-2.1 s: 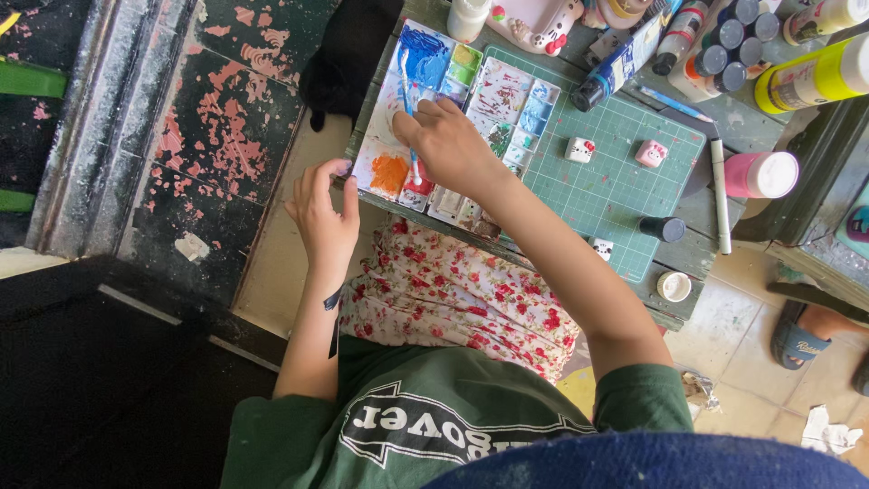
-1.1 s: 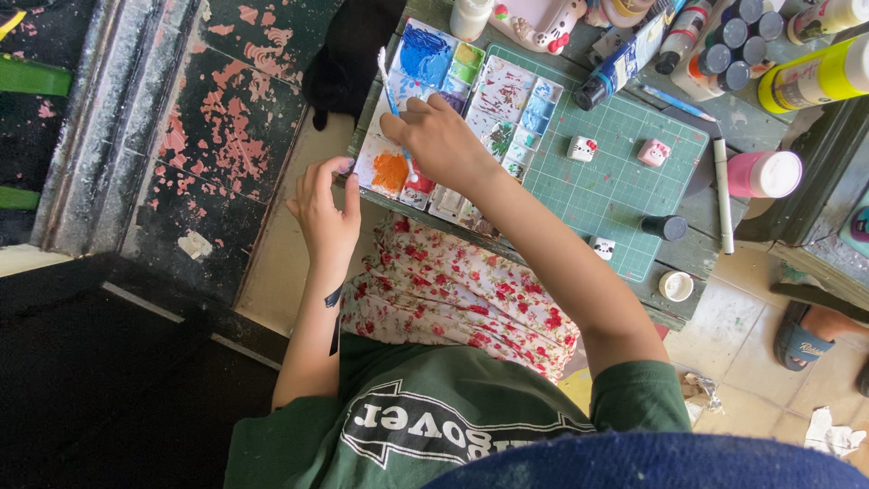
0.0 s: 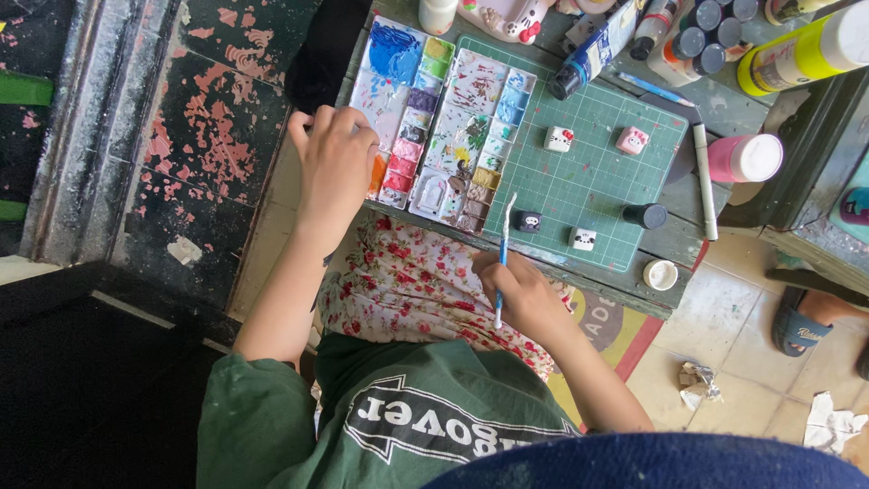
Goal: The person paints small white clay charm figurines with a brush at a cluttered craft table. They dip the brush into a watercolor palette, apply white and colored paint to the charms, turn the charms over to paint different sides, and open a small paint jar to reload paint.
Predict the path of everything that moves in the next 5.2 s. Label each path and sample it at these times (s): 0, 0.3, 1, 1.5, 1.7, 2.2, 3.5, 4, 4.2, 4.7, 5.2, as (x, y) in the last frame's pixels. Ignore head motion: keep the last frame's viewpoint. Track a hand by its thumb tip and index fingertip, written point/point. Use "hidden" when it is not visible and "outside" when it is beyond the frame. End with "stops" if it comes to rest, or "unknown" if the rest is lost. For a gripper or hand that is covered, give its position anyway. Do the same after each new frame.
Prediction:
blue-handled palette knife: (502, 259) (492, 262) (500, 263) (507, 263) (507, 264) (508, 264) (507, 265) (528, 277) (557, 294) (677, 311) (736, 328)
left hand: (375, 144)/(375, 145) (374, 146)/(376, 143) (376, 143)/(373, 133) (386, 150)/(382, 122) (384, 139)/(380, 120) (382, 131)/(376, 109) (379, 150)/(375, 140) (454, 276)/(451, 268) (470, 281)/(467, 279) (539, 287)/(542, 284) (592, 196)/(596, 208)
right hand: (487, 291)/(495, 284) (481, 294)/(488, 290) (492, 290)/(495, 281) (493, 293)/(507, 291) (491, 295)/(505, 291) (493, 297)/(506, 294) (495, 296)/(506, 293) (504, 297)/(522, 299) (534, 305)/(549, 311) (615, 299)/(653, 323) (709, 321)/(717, 333)

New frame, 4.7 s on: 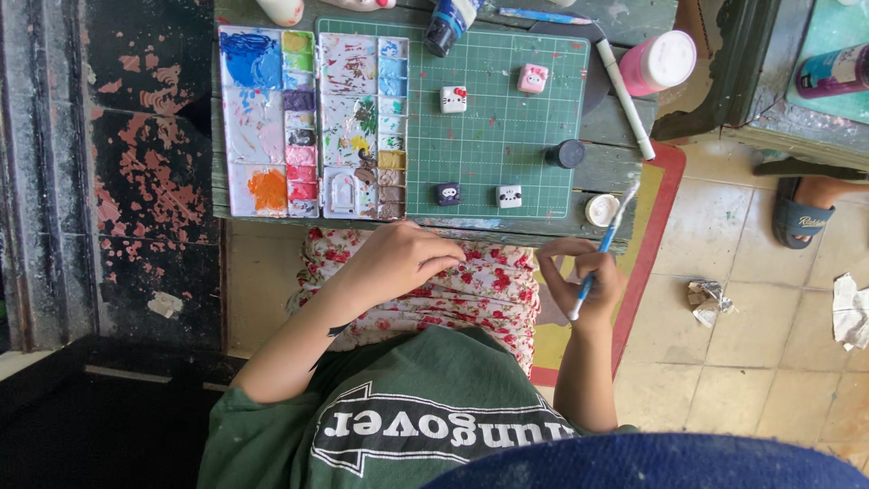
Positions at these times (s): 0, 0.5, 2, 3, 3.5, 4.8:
blue-handled palette knife: (603, 249) (674, 249) (540, 245) (447, 263) (476, 245) (266, 172)
small white paint jar: (281, 8) (281, 8) (406, 215) (419, 231) (417, 227) (214, 211)
left hand: (455, 262)/(458, 257) (467, 155)/(477, 166) (431, 231)/(407, 190) (426, 234)/(421, 202) (435, 235)/(415, 200) (220, 213)/(192, 203)
right hand: (542, 252)/(580, 268) (648, 248)/(654, 259) (564, 256)/(570, 250) (447, 276)/(459, 274) (503, 246)/(507, 240) (282, 185)/(290, 181)

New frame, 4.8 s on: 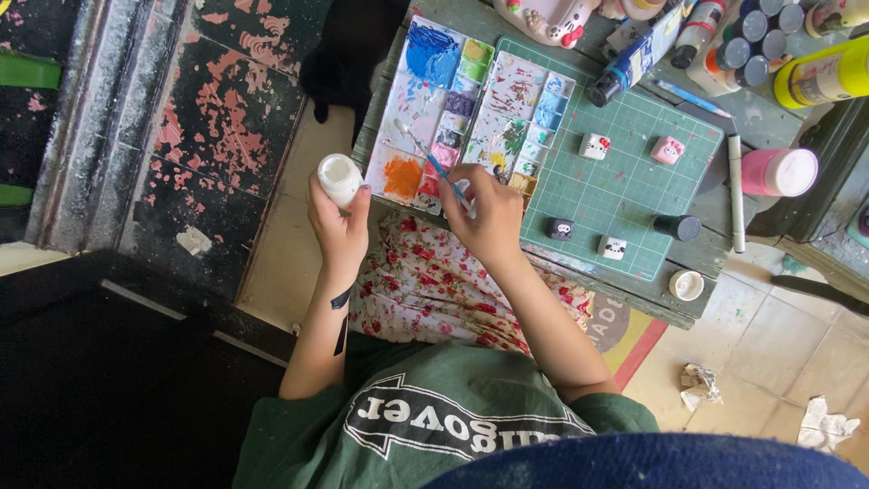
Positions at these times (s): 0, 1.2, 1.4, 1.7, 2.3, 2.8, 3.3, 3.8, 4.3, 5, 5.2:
blue-handled palette knife: (434, 166) (442, 168) (447, 165) (450, 162) (765, 317) (768, 319) (777, 345) (754, 351) (738, 368) (802, 341) (810, 354)
small white paint jar: (339, 179) (350, 187) (351, 186) (347, 187) (627, 218) (679, 287) (679, 311) (657, 302) (660, 301) (679, 320) (697, 315)
white jar lid: (686, 285) (686, 285) (686, 285) (686, 285) (686, 285) (683, 294) (664, 316) (664, 312) (657, 315) (671, 312) (671, 319)
left hand: (365, 187)/(341, 169) (380, 189)/(343, 167) (381, 190)/(345, 168) (377, 189)/(342, 167) (627, 244)/(641, 194) (661, 307)/(704, 272) (682, 334)/(691, 300) (676, 297)/(660, 294) (680, 302)/(654, 294) (663, 346)/(697, 311) (705, 332)/(692, 300)
right hand: (442, 182)/(455, 181) (450, 187)/(457, 187) (458, 184)/(471, 185) (464, 178)/(478, 180) (744, 328)/(728, 323) (684, 303)/(735, 297) (677, 334)/(730, 345) (675, 329)/(731, 344) (665, 332)/(714, 350) (700, 333)/(726, 335) (692, 340)/(732, 344)

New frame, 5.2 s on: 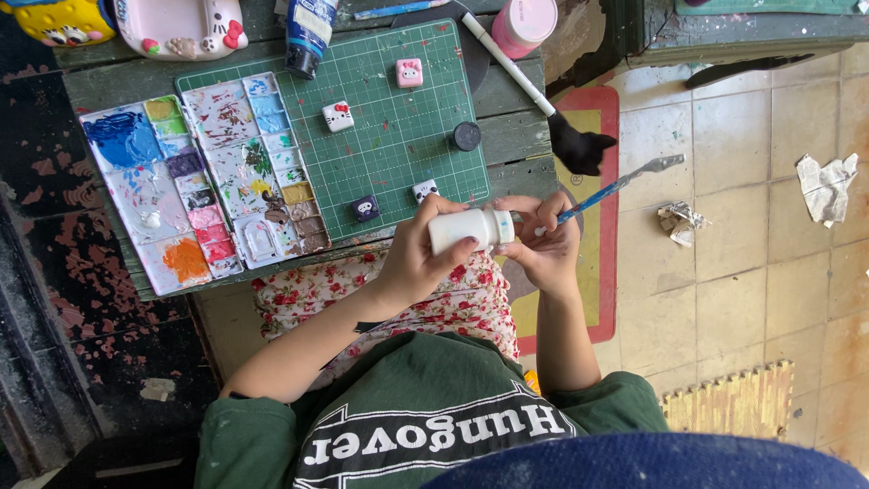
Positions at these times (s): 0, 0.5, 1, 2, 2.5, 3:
blue-handled palette knife: (604, 193) (586, 169) (562, 144) (530, 135) (454, 127) (502, 158)
small white paint jar: (467, 231) (466, 225) (449, 227) (431, 232) (376, 220) (214, 126)
white jar lid: (504, 227) (500, 219) (478, 219) (454, 217) (390, 208) (166, 113)
left hand: (474, 245)/(463, 216) (457, 221)/(465, 226) (432, 217)/(441, 233) (432, 251)/(414, 203) (382, 250)/(346, 207) (200, 152)/(184, 107)
right hand: (501, 246)/(545, 224) (501, 254)/(534, 218) (477, 193)/(499, 199) (459, 169)/(472, 189) (397, 179)/(396, 194) (456, 195)/(449, 207)

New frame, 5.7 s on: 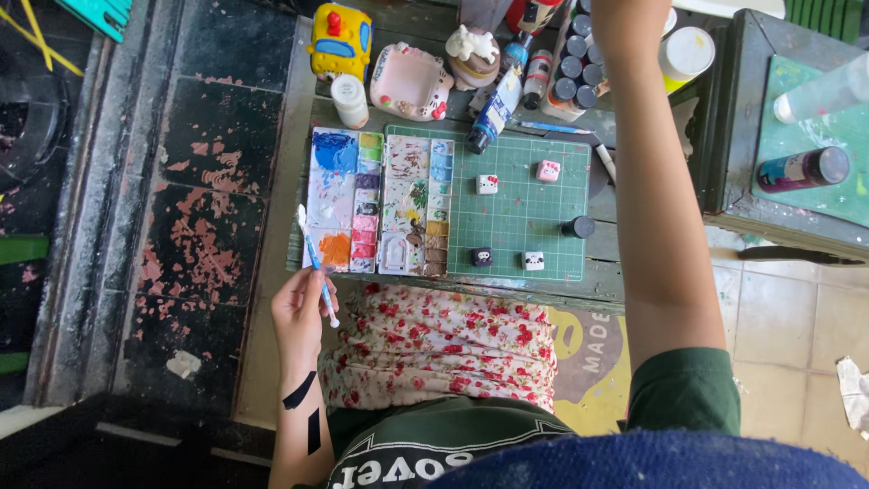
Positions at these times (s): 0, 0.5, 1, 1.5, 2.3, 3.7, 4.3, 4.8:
blue-handled palette knife: (316, 264) (309, 265) (333, 248) (374, 231) (315, 256) (311, 262) (306, 264) (302, 260)
thin blue paintbrush: hidden hidden hidden hidden (383, 243) (373, 234) (373, 227) (376, 220)
left hand: (316, 274)/(329, 270) (307, 270)/(320, 275) (330, 253)/(341, 259) (372, 242)/(384, 244) (315, 264)/(323, 265) (310, 271)/(316, 271) (306, 270)/(314, 270) (303, 264)/(310, 263)

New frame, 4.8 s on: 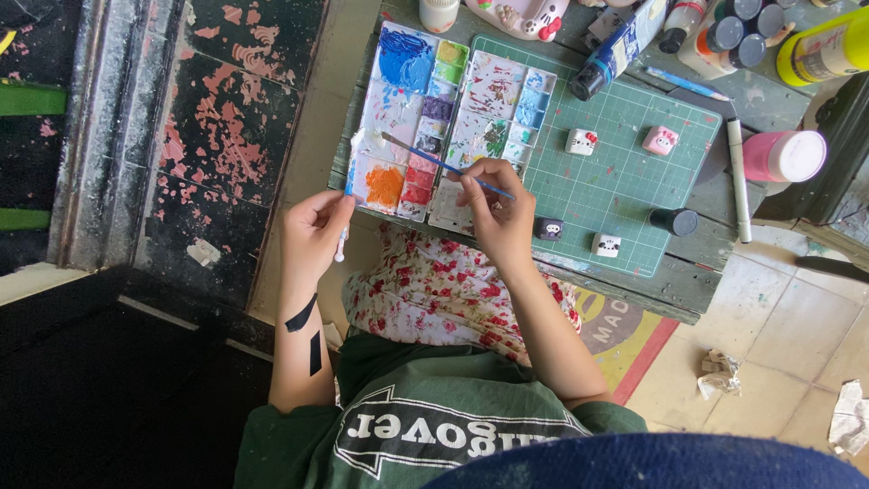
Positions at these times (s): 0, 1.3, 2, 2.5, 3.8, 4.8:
blue-handled palette knife: (349, 194) (357, 192) (363, 188) (368, 188) (372, 193) (369, 197)
thin blue paintbrush: (447, 166) (471, 166) (465, 152) (456, 166) (466, 163) (466, 166)
left hand: (351, 200)/(357, 198) (363, 204)/(354, 196) (365, 201)/(356, 192) (368, 200)/(359, 193) (375, 206)/(376, 203) (371, 211)/(374, 204)
right hand: (466, 177)/(469, 175) (495, 170)/(497, 168) (492, 157)/(490, 156) (478, 171)/(475, 168) (490, 169)/(492, 167) (491, 172)/(494, 170)

